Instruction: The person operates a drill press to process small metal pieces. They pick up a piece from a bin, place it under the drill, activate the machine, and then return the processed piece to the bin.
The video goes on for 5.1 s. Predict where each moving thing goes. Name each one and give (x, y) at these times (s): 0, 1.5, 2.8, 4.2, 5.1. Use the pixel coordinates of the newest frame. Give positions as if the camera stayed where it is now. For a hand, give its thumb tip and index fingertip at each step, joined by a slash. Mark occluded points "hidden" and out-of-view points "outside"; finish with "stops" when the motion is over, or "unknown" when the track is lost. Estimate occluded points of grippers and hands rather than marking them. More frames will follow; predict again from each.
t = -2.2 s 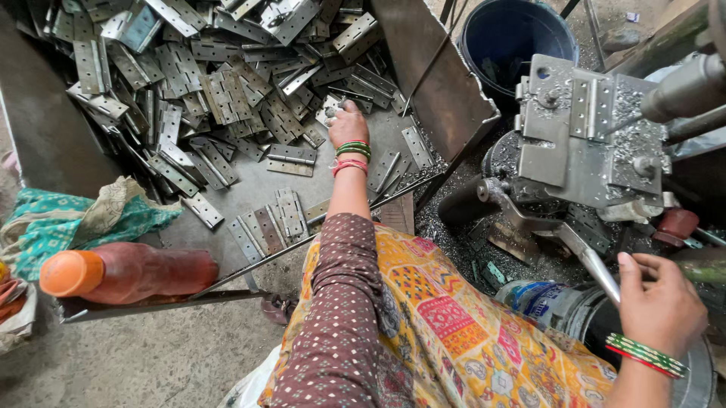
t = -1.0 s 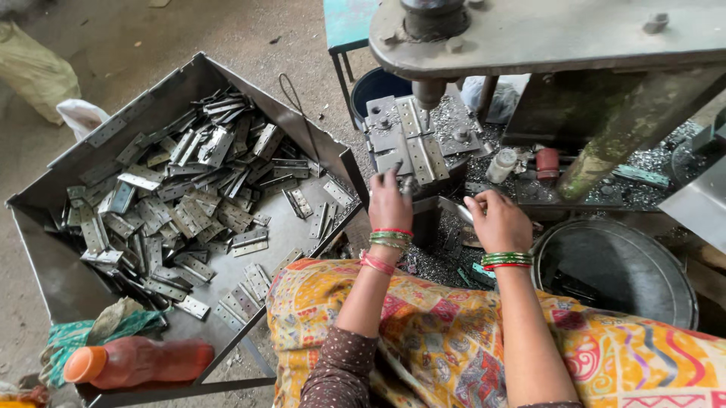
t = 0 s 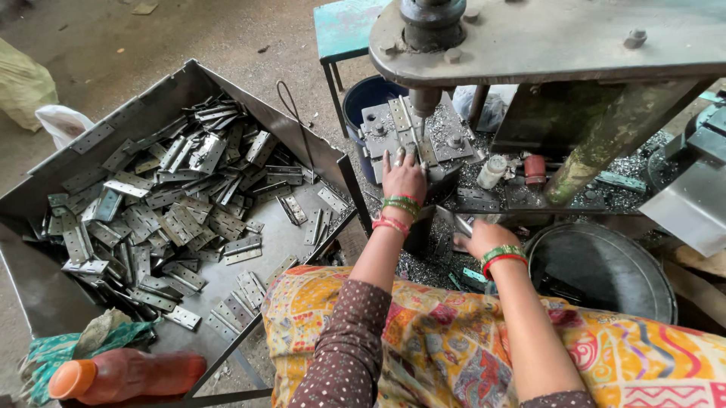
steel hinge: (416, 146) (404, 119) (403, 153) (406, 136) (408, 123)
left hand: (423, 166)/(416, 168) (415, 149)/(411, 154) (404, 171)/(380, 150) (415, 162)/(411, 163) (410, 154)/(410, 152)
right hand: (457, 244)/(478, 239) (455, 243)/(474, 245) (483, 198)/(494, 199) (452, 243)/(470, 237) (457, 245)/(474, 246)

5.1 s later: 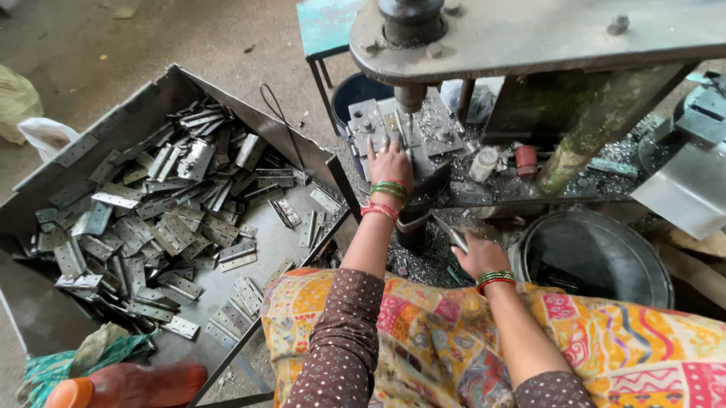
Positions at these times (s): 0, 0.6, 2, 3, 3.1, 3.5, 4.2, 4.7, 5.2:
metal drill press lever: (447, 230) (436, 237) (413, 222) (465, 220) (464, 222) (461, 221) (449, 228) (447, 224) (448, 222)
steel hinge: (398, 124) (384, 128) (395, 118) stops
steel hinge: hidden hidden (400, 163) (410, 181) (407, 174) (412, 159) (409, 147) (406, 144) (403, 135)
left hand: (402, 154)/(402, 152) (405, 158)/(407, 161) (384, 179)/(372, 155) (427, 206)/(422, 194) (428, 196)/(424, 185) (418, 181)/(409, 171) (413, 169)/(406, 158) (411, 171)/(409, 172) (410, 156)/(406, 160)
right hand: (453, 242)/(471, 242) (456, 258)/(474, 254) (457, 208)/(473, 207) (457, 209)/(472, 208) (456, 209)/(471, 208) (456, 210)/(470, 210) (453, 240)/(470, 230) (452, 245)/(472, 244) (455, 241)/(473, 237)

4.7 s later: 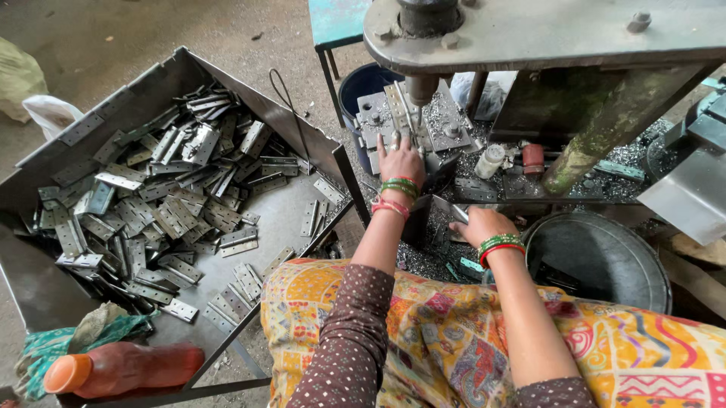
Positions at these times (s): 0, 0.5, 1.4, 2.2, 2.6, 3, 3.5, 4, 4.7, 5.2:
metal drill press lever: (449, 209) (450, 206) (446, 220) (482, 198) (482, 198) (471, 190) (457, 198) (453, 217) (453, 207) (454, 209)
steel hinge: (412, 130) (408, 121) (402, 110) (434, 165) (392, 128) (404, 149) (417, 136) (416, 131) (410, 121) (404, 116)
left hand: (415, 158)/(413, 159) (415, 143)/(410, 146) (406, 135)/(407, 136) (428, 180)/(426, 172) (396, 136)/(392, 126) (390, 163)/(382, 136) (422, 159)/(413, 151) (419, 152)/(412, 147) (419, 139)/(410, 138) (413, 146)/(411, 148)
right hand: (452, 234)/(473, 234) (455, 230)/(474, 227) (452, 236)/(471, 235) (511, 210)/(510, 209) (501, 177)/(511, 164) (463, 197)/(473, 190) (465, 220)/(483, 219) (459, 237)/(476, 240) (462, 228)/(479, 226) (461, 229)/(478, 224)

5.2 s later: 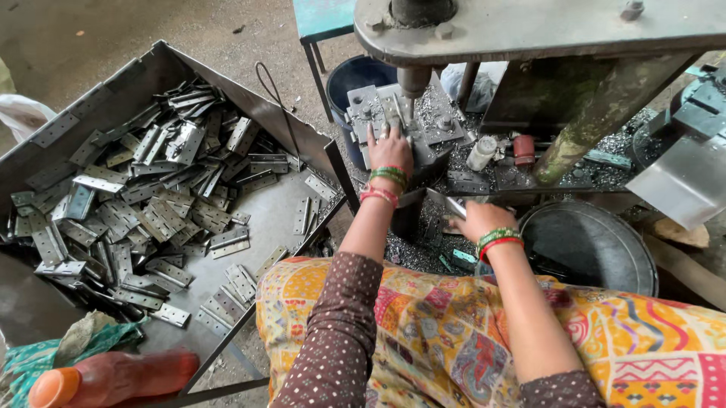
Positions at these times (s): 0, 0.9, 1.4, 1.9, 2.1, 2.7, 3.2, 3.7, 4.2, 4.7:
metal drill press lever: (447, 204) (405, 203) (408, 194) (413, 192) (412, 200) (440, 198) (440, 197) (441, 216) stops
steel hinge: hidden hidden (272, 147) (271, 172) (271, 172) (393, 148) (407, 135) (402, 135) (397, 128) (389, 114)
left hand: (403, 142)/(400, 145) (287, 183)/(274, 164) (264, 147)/(262, 134) (256, 175)/(257, 168) (262, 175)/(245, 158) (387, 156)/(372, 136) (422, 150)/(402, 139) (409, 149)/(401, 138) (403, 153)/(401, 149) (400, 147)/(398, 146)
right hand: (452, 224)/(469, 219) (458, 193)/(471, 195) (471, 198)/(485, 204) (473, 193)/(489, 200) (465, 198)/(479, 203) (459, 198)/(467, 203) (455, 203)/(466, 207) (448, 238)/(466, 236) stops

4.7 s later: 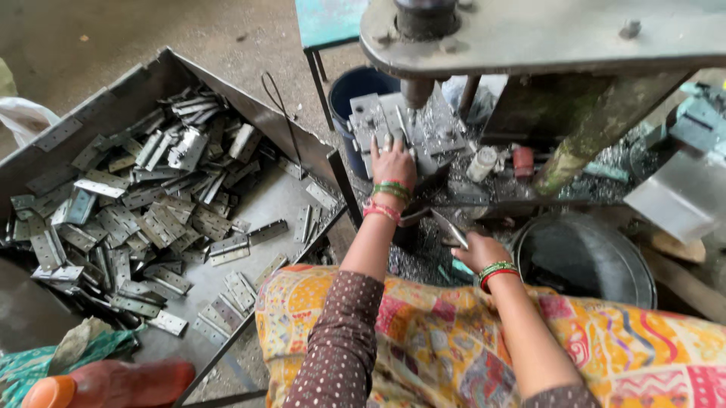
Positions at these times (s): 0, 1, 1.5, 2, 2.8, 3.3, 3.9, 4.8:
metal drill press lever: (448, 227) (451, 210) (449, 218) (448, 213) (451, 225) (449, 235) (453, 224) (444, 219)
steel hinge: (398, 122) (438, 172) (414, 156) (420, 144) (410, 125) (407, 128) (390, 113) (390, 112)
left hand: (408, 156)/(406, 154) (426, 189)/(422, 180) (409, 165)/(410, 137) (422, 165)/(408, 156) (418, 150)/(409, 154) (409, 157)/(406, 158) (405, 147)/(406, 144) (287, 184)/(284, 171)
right hand: (451, 248)/(467, 244) (468, 199)/(481, 200) (468, 200)/(480, 202) (456, 215)/(476, 213) (453, 250)/(468, 244) (452, 252)/(468, 249) (452, 248)/(470, 245) (450, 228)/(467, 228)

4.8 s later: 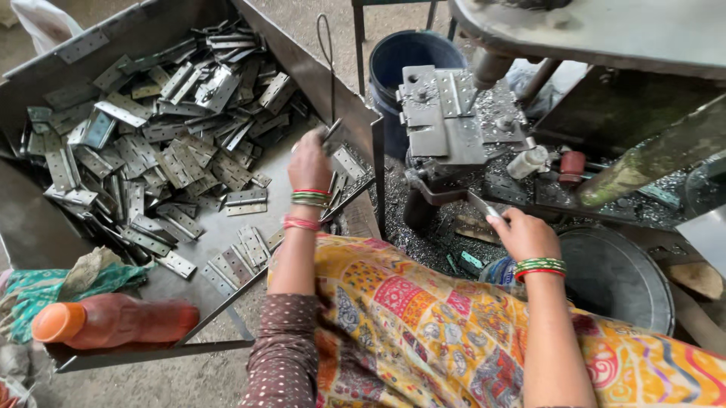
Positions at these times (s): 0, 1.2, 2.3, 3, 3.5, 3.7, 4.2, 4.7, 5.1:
steel hinge: (329, 136) (468, 141) (457, 105) (460, 124) (450, 112) (450, 101) (447, 92) (453, 103) (481, 170)
left hand: (322, 147)/(322, 133) (484, 169)/(457, 154) (471, 138)/(455, 130) (458, 147)/(452, 137) (452, 138)/(448, 132) (452, 126)/(448, 126) (455, 124)/(446, 126) (457, 139)/(452, 138) (476, 178)/(475, 168)
right hand: (490, 218)/(505, 220) (488, 217)/(506, 222) (485, 235)/(500, 234) (480, 237)/(499, 232) (478, 237)/(492, 231) (479, 232)/(494, 228) (482, 233)/(499, 232) (494, 207)/(511, 211) (522, 193)/(534, 194)

